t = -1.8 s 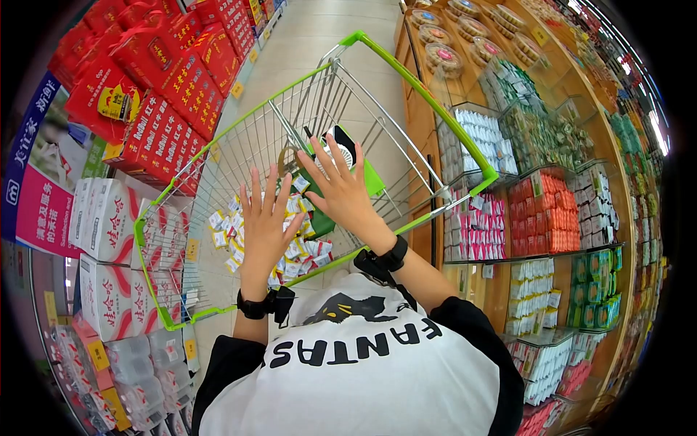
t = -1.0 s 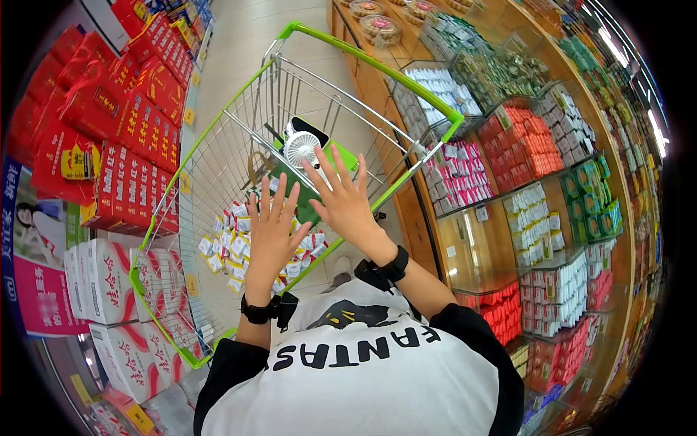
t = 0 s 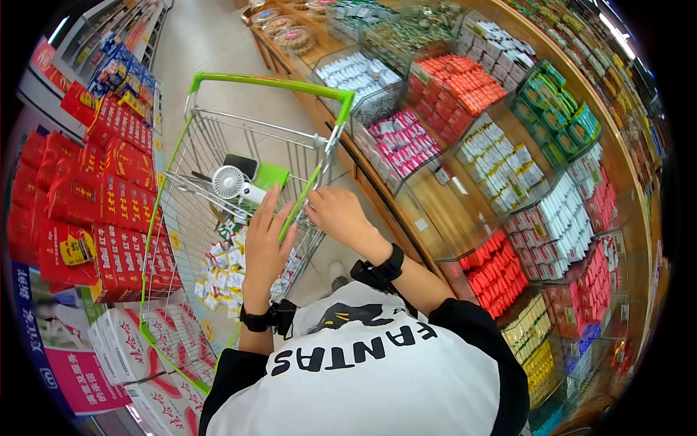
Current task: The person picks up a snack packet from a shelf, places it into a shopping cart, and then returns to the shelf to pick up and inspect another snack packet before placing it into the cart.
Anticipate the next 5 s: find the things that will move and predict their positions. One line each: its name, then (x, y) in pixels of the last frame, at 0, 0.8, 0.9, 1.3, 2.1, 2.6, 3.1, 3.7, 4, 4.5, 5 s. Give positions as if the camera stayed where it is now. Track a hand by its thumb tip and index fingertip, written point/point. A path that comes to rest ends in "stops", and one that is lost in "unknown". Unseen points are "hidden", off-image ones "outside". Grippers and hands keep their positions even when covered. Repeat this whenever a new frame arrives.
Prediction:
left hand: (292, 224)/(290, 203) (432, 218)/(438, 209) (442, 219)/(449, 209) (470, 213)/(480, 201) (508, 166)/(514, 162) (535, 148)/(537, 148) (543, 153)/(545, 152) (530, 173)/(531, 174) (527, 176)/(527, 177) (523, 180)/(521, 182) (520, 169)/(519, 173)
right hand: (311, 211)/(313, 196) (457, 238)/(458, 241) (469, 240)/(473, 241) (509, 214)/(526, 190) (529, 181)/(549, 168) (543, 168)/(561, 159) (528, 174)/(545, 168) (518, 179)/(532, 178) (519, 179)/(533, 177) (518, 179)/(535, 177) (522, 179)/(542, 173)

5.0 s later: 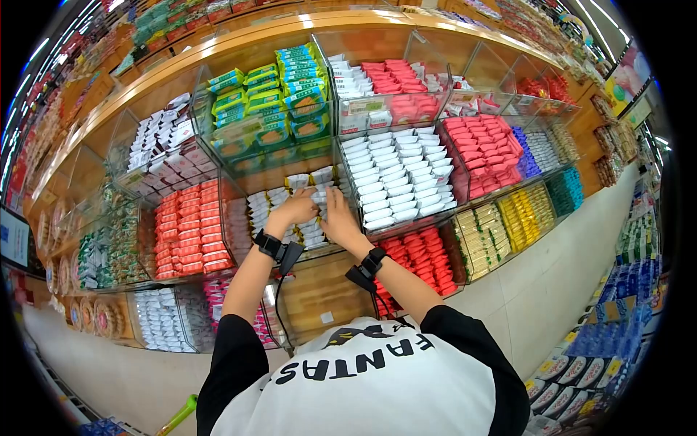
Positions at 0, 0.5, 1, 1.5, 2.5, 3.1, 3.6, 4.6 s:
white and yellow snack packets: (320, 195) (318, 213) (300, 246) (305, 303) (335, 384) (360, 410) (366, 434) outside
left hand: (312, 211)/(316, 209) (314, 227)/(317, 225) (296, 242)/(286, 213) (315, 313)/(293, 277) (342, 382)/(313, 351) (365, 406)/(334, 387) (369, 425)/(341, 419) outside
right hand: (324, 218)/(330, 186) (321, 219)/(323, 204) (315, 253)/(313, 234) (330, 307)/(325, 287) (379, 375)/(373, 369) (390, 395)/(383, 394) (386, 420)/(374, 419) outside

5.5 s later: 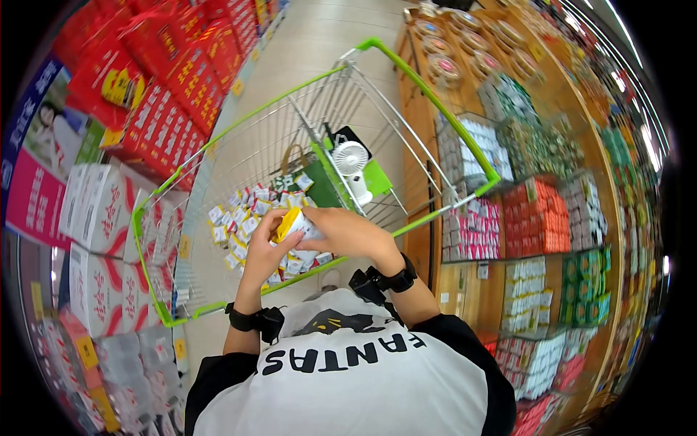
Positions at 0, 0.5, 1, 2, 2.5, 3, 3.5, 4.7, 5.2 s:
white and yellow snack packets: (295, 226) (266, 235) (279, 228) (270, 227) (271, 230) (257, 221) (257, 222) hidden hidden
left hand: (301, 233)/(291, 212) (268, 240)/(256, 224) (279, 236)/(265, 222) (264, 239)/(257, 232) (267, 238)/(264, 233) (255, 231)/(246, 224) (256, 239)/(258, 232) (321, 214)/(329, 208) (345, 193)/(352, 189)
right hand: (301, 245)/(310, 216) (273, 251)/(273, 224) (291, 243)/(286, 219) (276, 234)/(277, 210) (277, 229)/(275, 213) (264, 214)/(255, 197) (267, 201)/(261, 200) (331, 203)/(327, 196) (391, 213)/(388, 203)

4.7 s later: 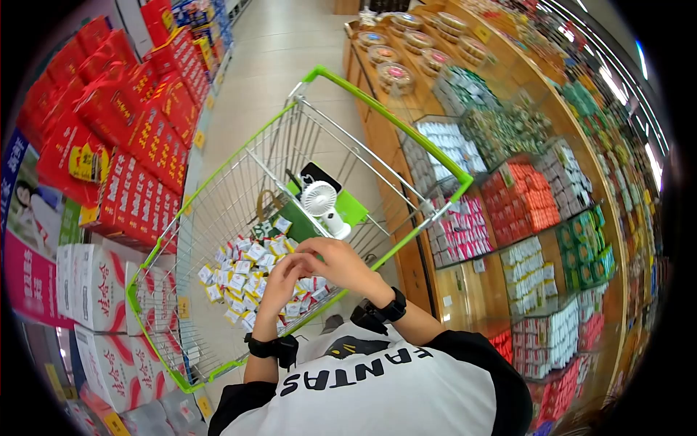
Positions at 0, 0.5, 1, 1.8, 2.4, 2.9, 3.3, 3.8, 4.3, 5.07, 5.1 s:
left hand: (302, 264)/(308, 256) (319, 242)/(324, 237) (419, 251)/(421, 246) (532, 281)/(533, 282) (546, 264)/(546, 268) (580, 263)/(578, 266) (587, 269)/(587, 269) (555, 272)/(557, 269) (540, 277)/(542, 272) stops
right hand: (308, 253)/(303, 247) (369, 250)/(363, 241) (460, 257)/(458, 248) (549, 292)/(548, 287) (561, 292)/(562, 287) (595, 296)/(595, 293) (593, 285)/(592, 284) (561, 284)/(560, 286) (544, 286)/(543, 287) stops

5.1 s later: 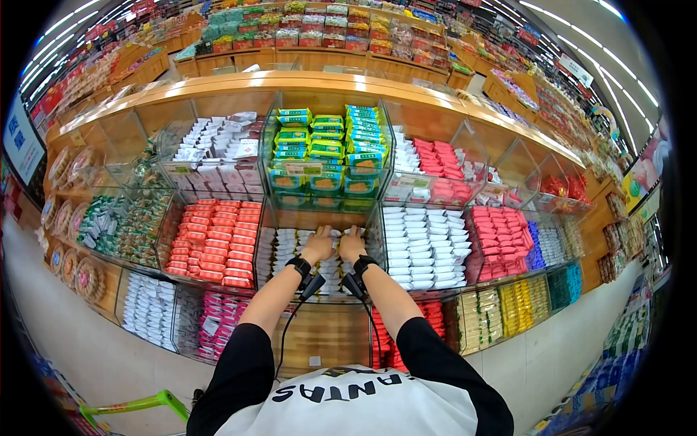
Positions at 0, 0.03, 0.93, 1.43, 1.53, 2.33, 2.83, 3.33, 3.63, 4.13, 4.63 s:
white and yellow snack packets: (335, 234) (335, 234) (332, 235) (329, 241) (329, 248) (332, 277) (319, 301) (312, 323) (310, 346) (315, 386) (307, 399)
left hand: (334, 249)/(329, 241) (335, 248)/(331, 240) (328, 244)/(323, 234) (324, 241)/(326, 236) (327, 245)/(328, 242) (335, 279)/(330, 259) (322, 304)/(310, 272) (308, 320)/(297, 301) (303, 341)/(288, 319) (310, 374)/(287, 345) (299, 380)/(281, 362)
right hand: (341, 246)/(346, 241) (342, 247)/(346, 241) (341, 250)/(343, 244) (328, 266)/(335, 255) (325, 270)/(331, 258) (339, 276)/(335, 263) (328, 301)/(325, 277) (319, 319)/(320, 294) (319, 338)/(320, 316) (330, 347)/(331, 344) (320, 358)/(320, 358)

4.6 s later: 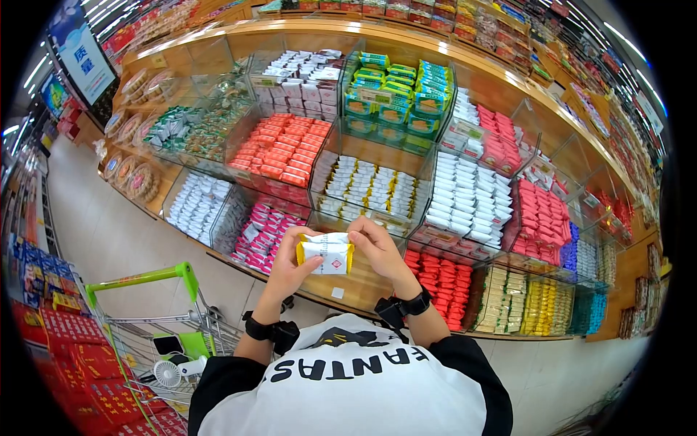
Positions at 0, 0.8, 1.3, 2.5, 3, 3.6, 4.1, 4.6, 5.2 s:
white and yellow snack packets: (326, 253) (319, 263) (309, 265) (321, 280) (323, 314) (317, 339) (262, 372) (226, 396) (193, 409)
left hand: (322, 257)/(313, 232) (313, 263)/(303, 240) (303, 264)/(290, 246) (324, 293)/(312, 266) (328, 323)/(315, 303) (323, 350)/(304, 330) (271, 380)/(247, 364) (238, 403)/(212, 387) (203, 417)/(182, 404)
right hand: (350, 232)/(350, 237) (347, 237)/(344, 244) (335, 238)/(334, 246) (332, 288)/(329, 262) (335, 318)/(331, 298) (327, 344)/(321, 324) (273, 376)/(257, 361) (235, 400)/(217, 388) (202, 415)/(182, 399)

